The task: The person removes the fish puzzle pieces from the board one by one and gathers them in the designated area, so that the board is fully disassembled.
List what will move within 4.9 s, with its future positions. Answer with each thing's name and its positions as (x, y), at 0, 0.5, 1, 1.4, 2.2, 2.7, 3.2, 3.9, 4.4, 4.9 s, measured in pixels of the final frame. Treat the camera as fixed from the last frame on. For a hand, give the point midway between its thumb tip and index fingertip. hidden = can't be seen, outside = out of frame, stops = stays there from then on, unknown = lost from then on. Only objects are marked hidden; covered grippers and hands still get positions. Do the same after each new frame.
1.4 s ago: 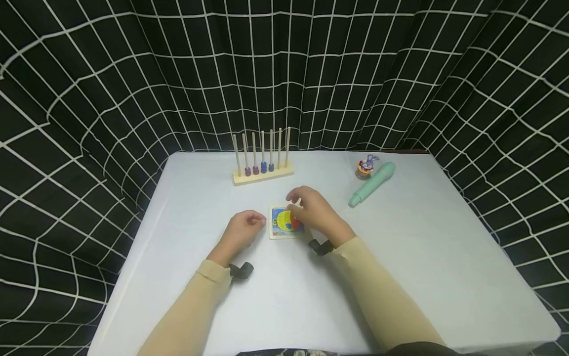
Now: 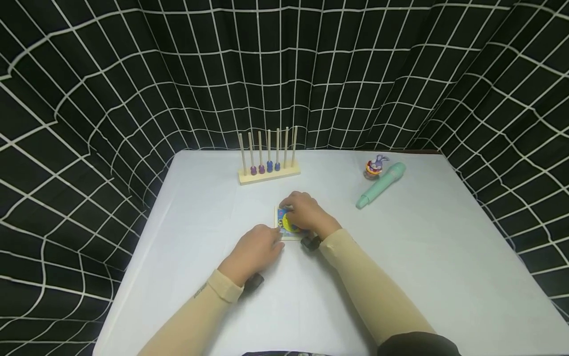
blue corner puzzle piece with yellow tab: (282, 213) (282, 213) (280, 211) (281, 210) (290, 209) (336, 224) stops
right hand: (290, 211) (289, 211) (284, 210) (284, 211) (296, 211) (343, 219) (343, 217) (342, 214) (297, 210) (293, 215)

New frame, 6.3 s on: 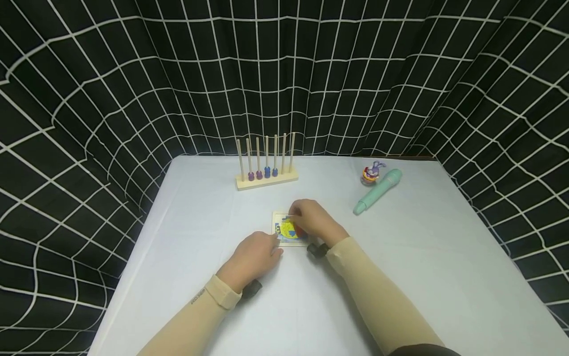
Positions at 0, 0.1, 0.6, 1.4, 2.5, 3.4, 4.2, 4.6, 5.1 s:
blue, yellow and red edge puzzle piece: (289, 219) (290, 218) (298, 209) (344, 229) stops
right hand: (295, 219) (296, 220) (306, 210) (354, 225) (348, 212) (303, 219) stops

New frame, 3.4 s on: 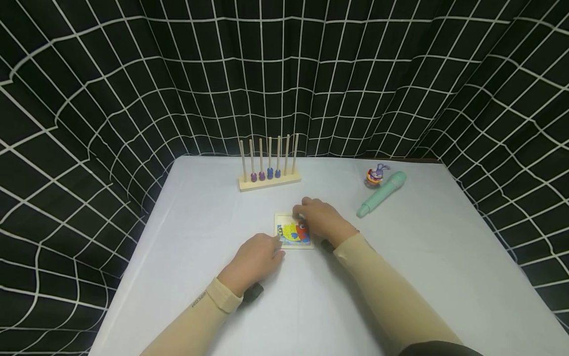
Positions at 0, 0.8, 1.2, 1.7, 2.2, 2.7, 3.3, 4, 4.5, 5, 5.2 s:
blue and red corner puzzle piece: (302, 222) (302, 222) (302, 222) (302, 222) (302, 221) (303, 220) (303, 220) (368, 227) (367, 232) stops
right hand: (306, 221) (307, 222) (308, 223) (307, 225) (305, 227) (302, 220) (312, 217) (380, 224) (379, 230) (364, 217) (317, 220)

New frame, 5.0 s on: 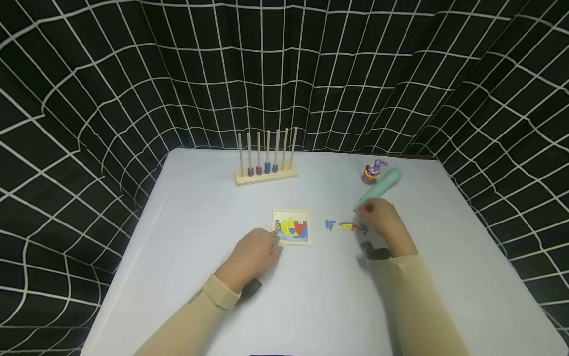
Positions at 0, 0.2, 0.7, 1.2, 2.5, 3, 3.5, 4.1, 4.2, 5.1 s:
blue and yellow lettered puzzle piece: (280, 225) (280, 225) (281, 224) (281, 223) (329, 227) (333, 237) (333, 238) (333, 238) (332, 237) hidden
right hand: (362, 213) (315, 216) (284, 226) (284, 226) (338, 225) (345, 238) (346, 237) (346, 239) (345, 235) (298, 225)

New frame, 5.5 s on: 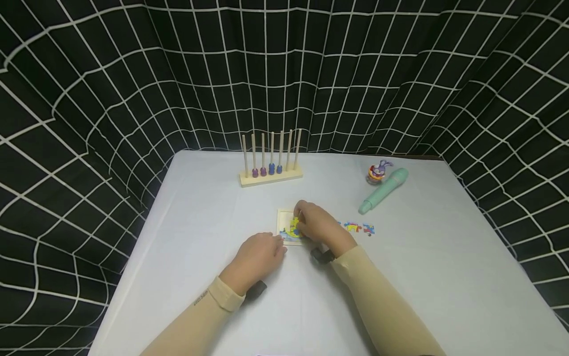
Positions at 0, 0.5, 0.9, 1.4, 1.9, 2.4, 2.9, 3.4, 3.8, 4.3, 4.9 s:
mostly yellow puzzle piece: (295, 224) (316, 221) (363, 235) (355, 241) stops
mostly red puzzle piece: (305, 227) (305, 227) (305, 227) (305, 227) (305, 227) (305, 227) (304, 227) (304, 227) (305, 230) (349, 220) (373, 244)
right hand: (301, 223) (325, 214) (372, 230) (366, 239) (366, 239) (359, 229) (307, 227) (308, 229) (315, 229) (360, 223) (388, 245)

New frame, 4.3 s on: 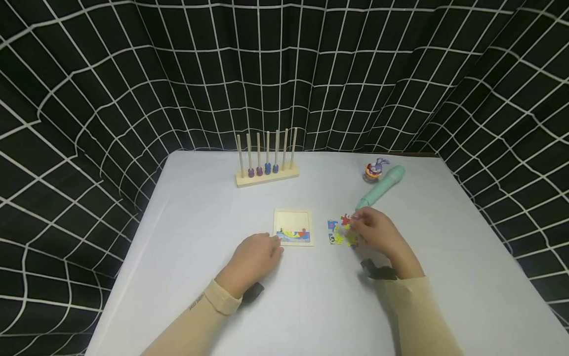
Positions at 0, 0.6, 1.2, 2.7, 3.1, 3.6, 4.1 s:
mostly red puzzle piece: (347, 220) (371, 243) stops
left hand: (286, 246) (287, 246) (286, 246) (286, 247) (282, 257) stops
right hand: (357, 222) (385, 244) (384, 249) (299, 229) (289, 234) stops

